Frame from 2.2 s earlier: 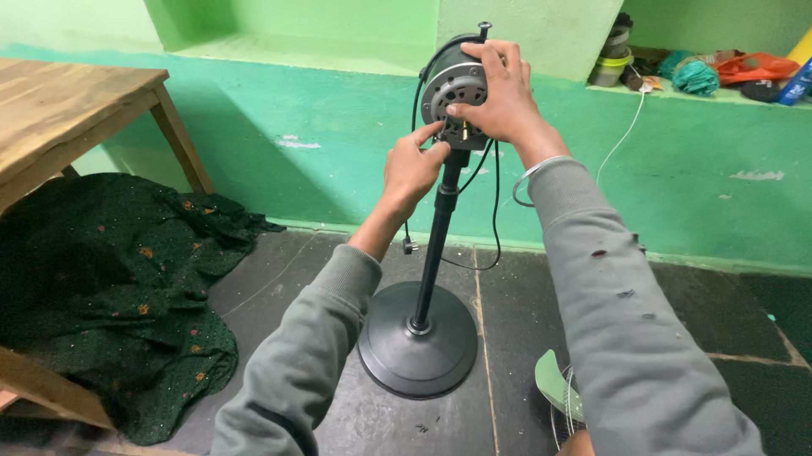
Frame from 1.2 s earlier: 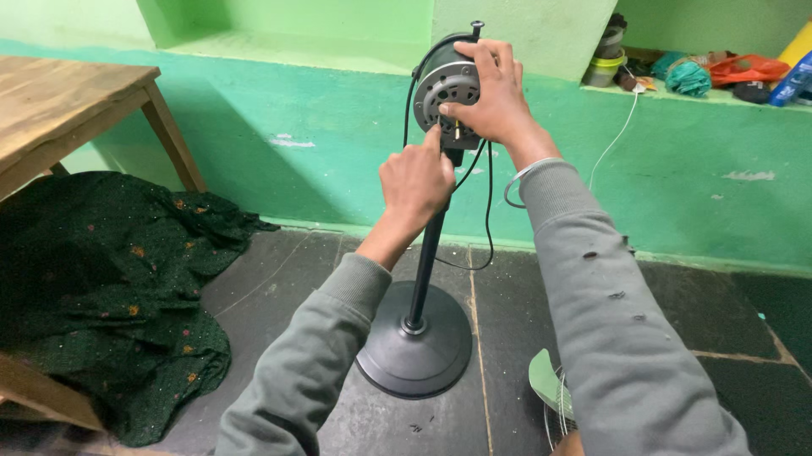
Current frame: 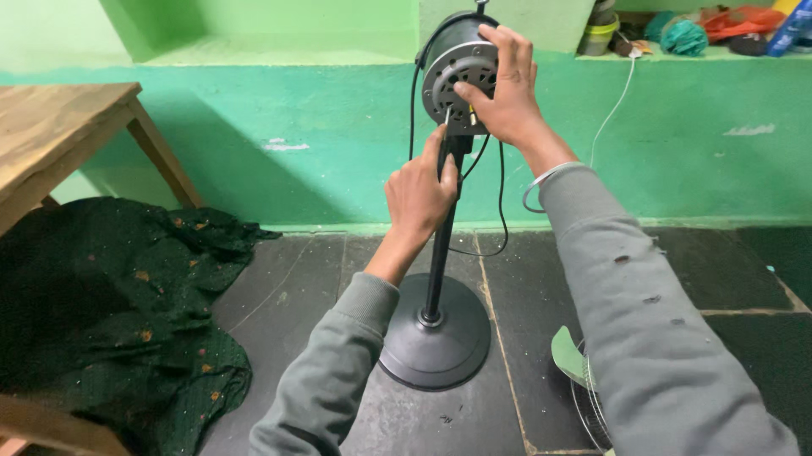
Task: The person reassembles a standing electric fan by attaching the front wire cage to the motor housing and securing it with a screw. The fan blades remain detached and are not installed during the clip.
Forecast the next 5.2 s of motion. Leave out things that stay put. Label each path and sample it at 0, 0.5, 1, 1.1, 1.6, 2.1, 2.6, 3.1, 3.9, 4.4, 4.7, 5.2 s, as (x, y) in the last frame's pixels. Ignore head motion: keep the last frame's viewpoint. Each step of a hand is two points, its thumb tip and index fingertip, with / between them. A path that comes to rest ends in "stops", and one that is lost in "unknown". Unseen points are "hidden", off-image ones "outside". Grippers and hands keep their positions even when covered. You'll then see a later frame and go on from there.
black-handled screwdriver: (443, 139) (448, 136) (452, 132) (453, 130) (451, 129) (445, 119) hidden hidden hidden hidden (447, 120) (447, 138)
left hand: (451, 159)/(440, 123) (452, 148)/(445, 113) (456, 147)/(445, 116) (456, 145)/(445, 115) (454, 142)/(445, 110) (445, 121)/(442, 97) (447, 133)/(441, 99) (439, 130)/(437, 107) (439, 133)/(435, 117) (449, 126)/(440, 106) (450, 126)/(439, 102) (445, 134)/(438, 123)

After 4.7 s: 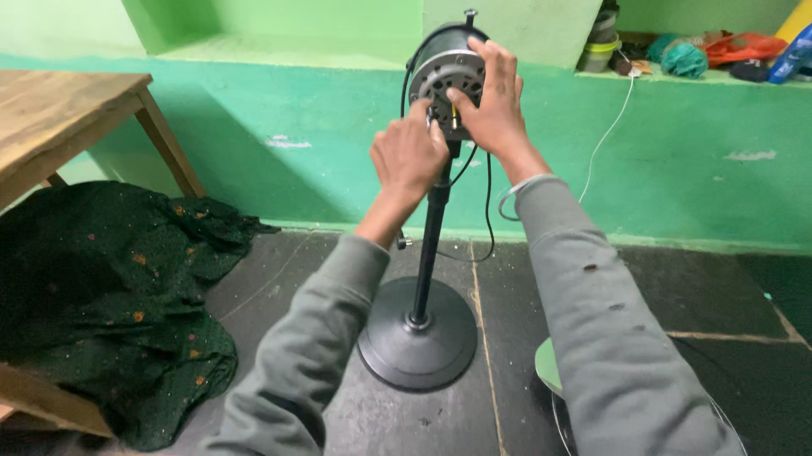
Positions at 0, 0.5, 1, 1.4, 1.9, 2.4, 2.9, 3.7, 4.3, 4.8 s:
black-handled screwdriver: (429, 120) (428, 137) (428, 154) (428, 166) (440, 293) (449, 401) (442, 413) (435, 416) stops
silver wire fan cage with open hub: (562, 424) (562, 424) (562, 424) (562, 424) (562, 424) (644, 386) (658, 399) (654, 312) (468, 339) (433, 190)
left hand: (436, 127)/(427, 104) (432, 136)/(425, 125) (433, 126)/(429, 119) (434, 172)/(423, 154) (447, 304)/(436, 292) (446, 405)/(447, 400) (436, 403)/(435, 396) (493, 363)/(491, 317) (380, 256)/(386, 240) (304, 214)/(317, 197)
right hand: (451, 97)/(473, 40) (451, 101)/(470, 44) (452, 100)/(472, 42) (461, 94)/(483, 41) (503, 274)/(508, 272) (565, 360)/(585, 366) (585, 381)/(590, 392) (713, 257)/(709, 267) (587, 77)/(571, 101) (627, 203)/(679, 198)

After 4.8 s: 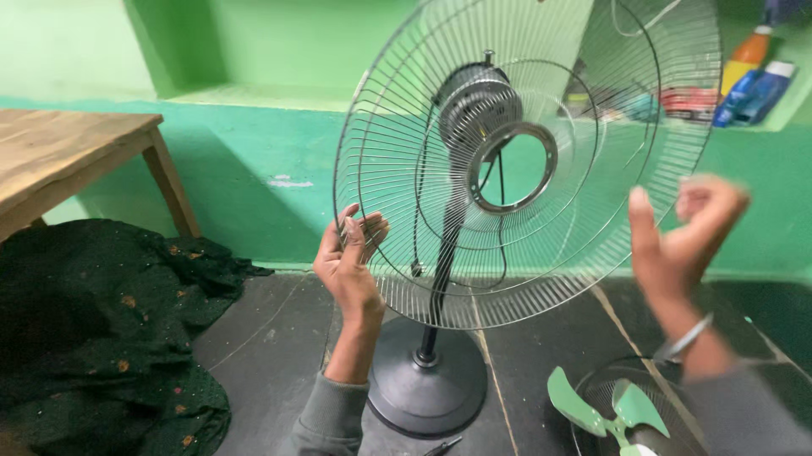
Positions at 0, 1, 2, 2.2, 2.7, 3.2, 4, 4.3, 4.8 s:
silver wire fan cage with open hub: (513, 167) (481, 135) (486, 151) (480, 155) (474, 160) stops
left hand: (348, 220)/(356, 206) (348, 241)/(373, 235) (365, 244)/(382, 241) (361, 249)/(372, 247) (364, 262)/(368, 258) (409, 291)/(416, 300) (401, 294)/(408, 306) (415, 280)/(420, 290) (453, 259)/(450, 257)
right hand: (635, 201)/(679, 194) (557, 235)/(547, 230) (548, 235)/(540, 237) (552, 236)/(546, 237) (530, 295)/(534, 298) (461, 434)/(466, 438) (463, 447)/(459, 444) (452, 401)/(452, 403) (462, 258)/(460, 253)

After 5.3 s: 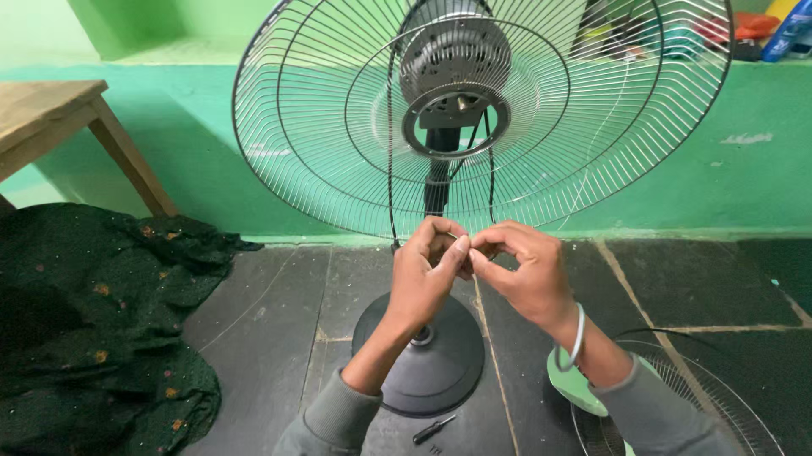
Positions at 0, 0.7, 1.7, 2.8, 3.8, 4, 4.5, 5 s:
silver wire fan cage with open hub: (455, 122) (455, 122) (455, 122) (455, 122) (449, 123) (449, 101) (453, 66) (450, 75)
small dark screw: (469, 247) (480, 239) (473, 232) (620, 127) (549, 184) (561, 165) (582, 148) (582, 147)
left hand: (464, 241)/(462, 236) (473, 242)/(474, 238) (462, 235)/(463, 232) (277, 145)/(203, 104) (291, 175)/(320, 170) (269, 163)/(307, 157) (257, 146)/(297, 134) (261, 157)/(318, 157)
right hand: (473, 255)/(472, 243) (489, 248)/(486, 229) (478, 238)/(478, 222) (616, 142)/(624, 141) (550, 192)/(551, 186) (563, 176)/(565, 169) (584, 162)/(587, 156) (588, 158)/(588, 153)

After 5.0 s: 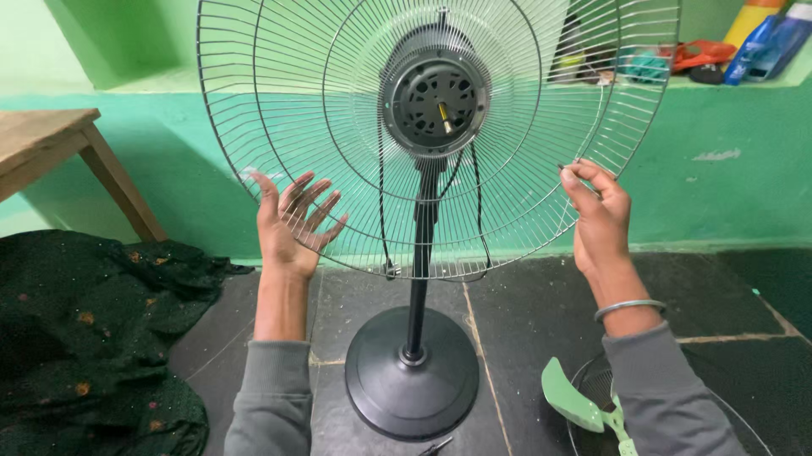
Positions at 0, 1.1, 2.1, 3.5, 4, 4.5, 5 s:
left hand: (255, 180)/(310, 179) (260, 172)/(319, 177) (272, 174)/(317, 181) (286, 179)/(305, 181) stops

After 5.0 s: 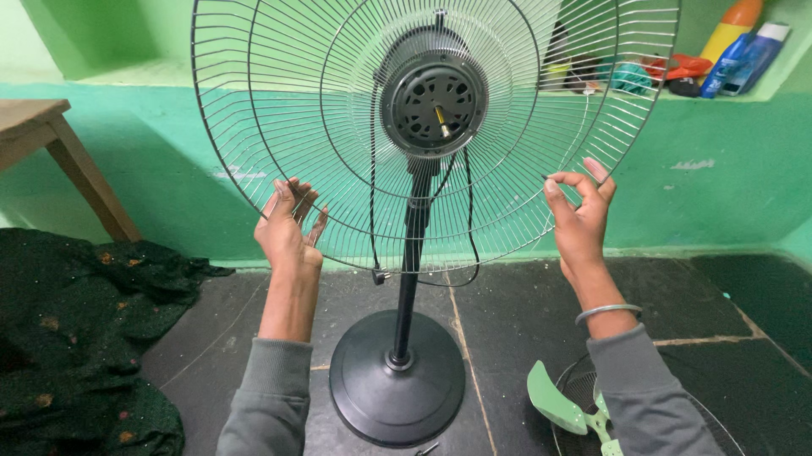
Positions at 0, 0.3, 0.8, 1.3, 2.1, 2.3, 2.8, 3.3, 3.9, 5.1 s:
small dark screw: (546, 177) (573, 167) (478, 120) (446, 61) (444, 64) (442, 64) (441, 65) (435, 60) stops
right hand: (547, 184)/(551, 182) (569, 174)/(576, 173) (484, 133)/(488, 122) (456, 67)/(458, 60) (450, 74)/(456, 67) (448, 72)/(455, 67) (441, 71)/(453, 72) (435, 68)/(446, 64) (438, 66)/(450, 68) (437, 65)/(444, 60)

